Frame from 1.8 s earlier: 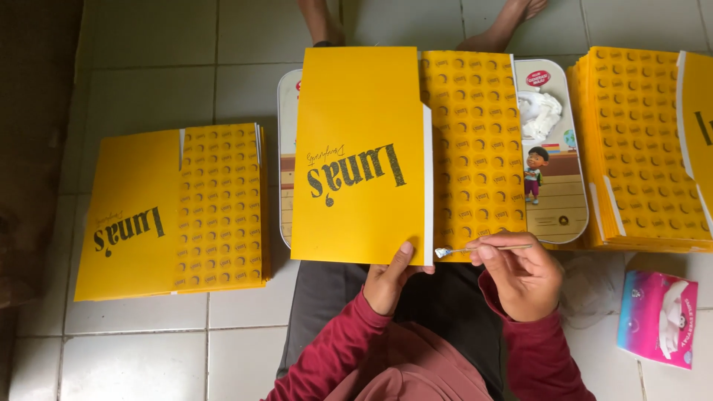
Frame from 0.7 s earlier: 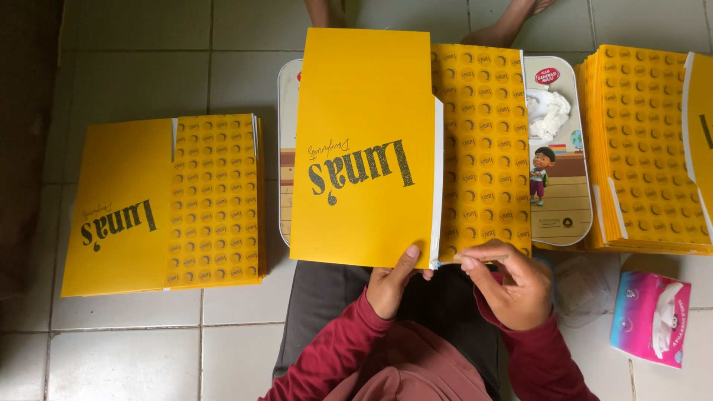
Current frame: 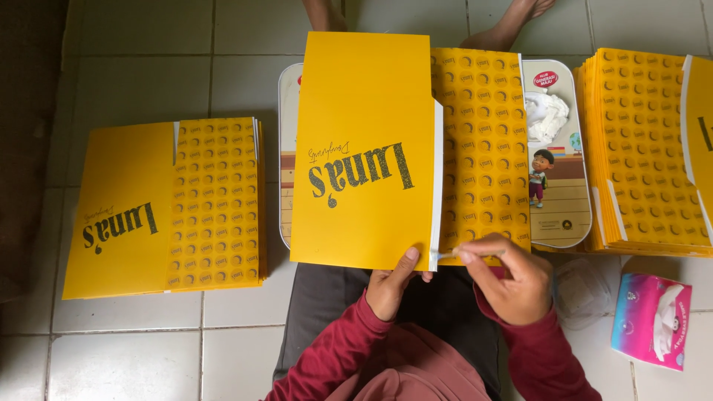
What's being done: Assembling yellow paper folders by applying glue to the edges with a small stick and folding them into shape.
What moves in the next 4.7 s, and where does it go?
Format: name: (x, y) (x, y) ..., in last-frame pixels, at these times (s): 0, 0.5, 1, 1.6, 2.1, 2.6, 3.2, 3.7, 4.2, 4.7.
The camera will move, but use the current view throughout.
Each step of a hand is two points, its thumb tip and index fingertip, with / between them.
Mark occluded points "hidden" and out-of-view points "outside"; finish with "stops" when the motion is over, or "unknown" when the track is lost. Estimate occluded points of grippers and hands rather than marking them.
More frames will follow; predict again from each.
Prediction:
small glue applicator stick: (458, 254) (465, 214) (462, 224) (463, 162) (465, 192) (465, 173) (466, 117) (467, 136) (467, 134) (466, 112)
right hand: (470, 252)/(464, 247) (480, 214)/(473, 209) (475, 222)/(468, 217) (465, 162)/(470, 159) (468, 189)/(473, 184) (467, 170)/(470, 163) (467, 113)/(470, 111) (467, 129)/(469, 128) (471, 127)/(474, 124) (470, 107)/(473, 107)

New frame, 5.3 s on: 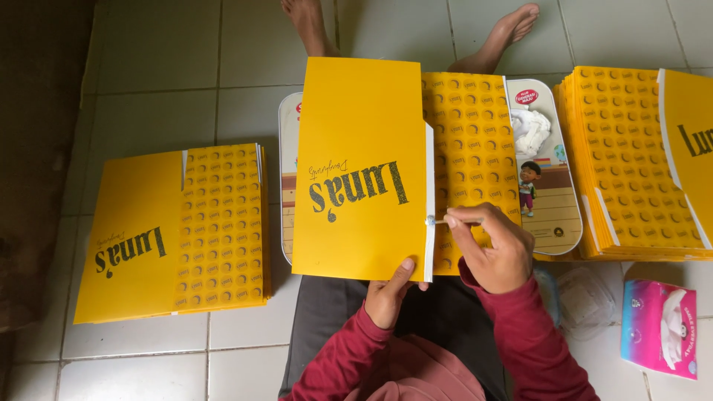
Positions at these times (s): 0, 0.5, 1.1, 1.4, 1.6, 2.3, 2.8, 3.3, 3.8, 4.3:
small glue applicator stick: (452, 221) (460, 258) (451, 256) (450, 267) (451, 276) (474, 302) (456, 296) (454, 298) (455, 297) (456, 291)
left hand: (408, 262)/(418, 251) (411, 263)/(423, 257) (410, 262)/(420, 260) (410, 263)/(423, 264) (412, 264)/(425, 264) (398, 267)/(407, 262) (400, 262)/(406, 267) stops
right hand: (452, 221)/(457, 215) (461, 258)/(467, 253) (450, 251)/(445, 250) (450, 270)/(451, 262) (450, 279)/(451, 272) (480, 306)/(496, 303) (451, 295)/(463, 292) (447, 296)/(457, 295) (446, 293)/(458, 292) (450, 290)/(463, 288)

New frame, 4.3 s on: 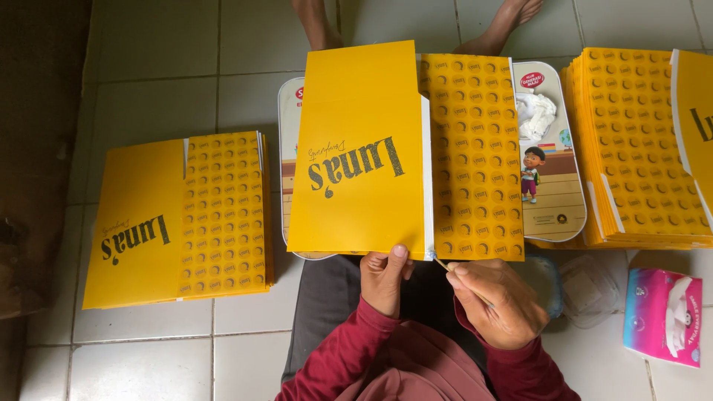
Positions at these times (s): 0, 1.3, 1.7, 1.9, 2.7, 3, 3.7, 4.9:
yellow Luna's paper folder: (408, 154) (423, 158) (435, 151) (427, 148) (420, 139) (429, 142) (424, 145) (423, 149)
small glue applicator stick: (455, 274) (585, 312) (579, 316) stops
left hand: (400, 249)/(407, 256) (405, 248)/(409, 237) (409, 248)/(414, 235) (398, 247)/(406, 238) (403, 248)/(404, 235) (412, 251)/(412, 236) (423, 257)/(412, 227) (421, 254)/(417, 232)
right hand: (449, 274)/(461, 271) (586, 324)/(595, 315) (492, 304)/(492, 288) (449, 268)/(433, 254) (478, 260)/(488, 228) (471, 261)/(486, 227) (468, 250)/(482, 225) (464, 250)/(479, 224)

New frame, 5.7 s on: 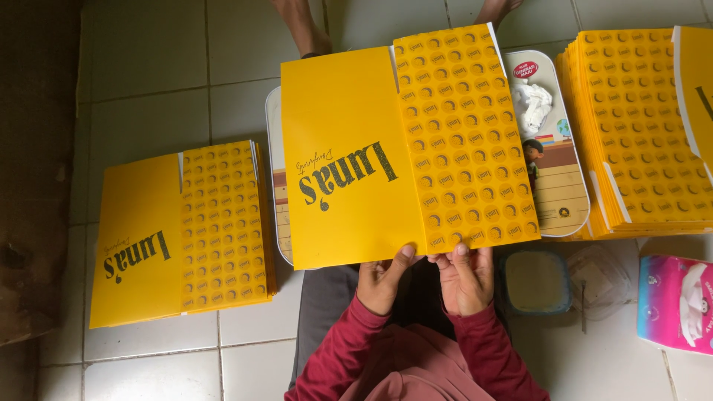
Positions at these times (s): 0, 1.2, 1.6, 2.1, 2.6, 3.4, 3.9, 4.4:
yellow Luna's paper folder: (405, 147) (404, 151) (400, 148) (404, 155) (405, 153) (399, 161) (402, 158) (406, 152)
left hand: (411, 252)/(407, 232) (413, 252)/(405, 233) (417, 253)/(405, 229) (413, 254)/(399, 226) (412, 307)/(420, 294) (378, 120)/(397, 100) (395, 134)/(400, 119) (412, 149)/(406, 121)
right hand: (459, 245)/(472, 218) (430, 249)/(430, 246) (433, 240)/(421, 245) (429, 238)/(425, 247) (431, 238)/(424, 239) (425, 241)/(420, 244) (422, 240)/(417, 248) (424, 234)/(420, 247)

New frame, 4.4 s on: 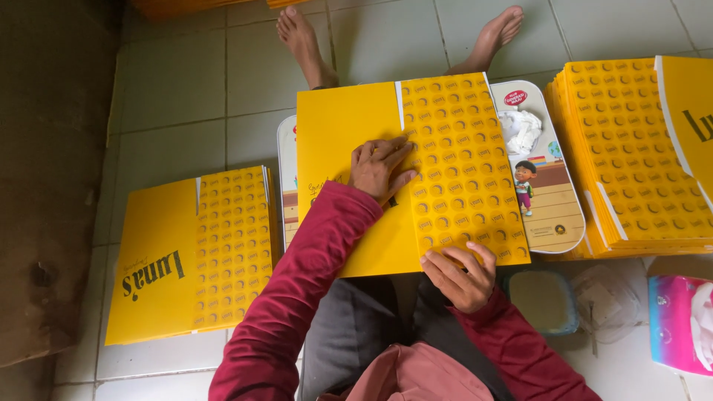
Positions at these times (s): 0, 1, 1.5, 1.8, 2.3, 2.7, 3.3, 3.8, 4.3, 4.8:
yellow Luna's paper folder: (409, 174) (408, 170) (407, 168) (407, 171) (408, 170) (409, 169) (408, 168) (402, 164) (398, 154) (399, 156)
crumpled white tissue: (520, 130) (520, 130) (520, 130) (520, 130) (462, 184) (418, 261) (412, 256) (416, 243) (403, 207) (408, 235)
left hand: (414, 171)/(409, 145) (429, 211)/(413, 143) (429, 208)/(413, 142) (428, 212)/(413, 141) (427, 210)/(415, 142) (428, 207)/(415, 143) (428, 206)/(415, 140) (420, 191)/(408, 133) (417, 183)/(401, 126) (425, 186)/(402, 121)
right hand: (426, 251)/(422, 263) (421, 267)/(416, 256) (421, 268)/(417, 257) (484, 201)/(484, 181) (488, 185)/(481, 173) (433, 257)/(419, 248) (430, 249)/(415, 250) (428, 235)/(419, 234) (420, 200)/(412, 204) (426, 228)/(422, 229)

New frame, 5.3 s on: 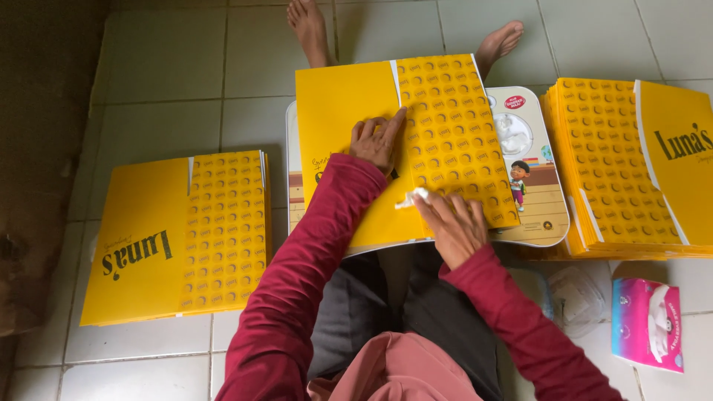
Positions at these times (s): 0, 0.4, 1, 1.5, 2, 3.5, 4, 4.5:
yellow Luna's paper folder: (402, 149) (400, 153) (400, 154) (399, 152) (404, 153) (407, 169) stops
crumpled white tissue: (414, 197) (407, 126) (411, 183) (400, 115) (414, 176) (500, 102) stops
left hand: (391, 142)/(401, 111) (388, 142)/(400, 113) (390, 144)/(401, 111) (373, 139)/(378, 97) (400, 149)/(400, 124) (412, 170)/(410, 141) stops
right hand: (434, 216)/(414, 199) (420, 141)/(405, 135) (429, 191)/(413, 182) (416, 129)/(402, 119) (428, 187)/(414, 177) (481, 101)/(492, 94) stops

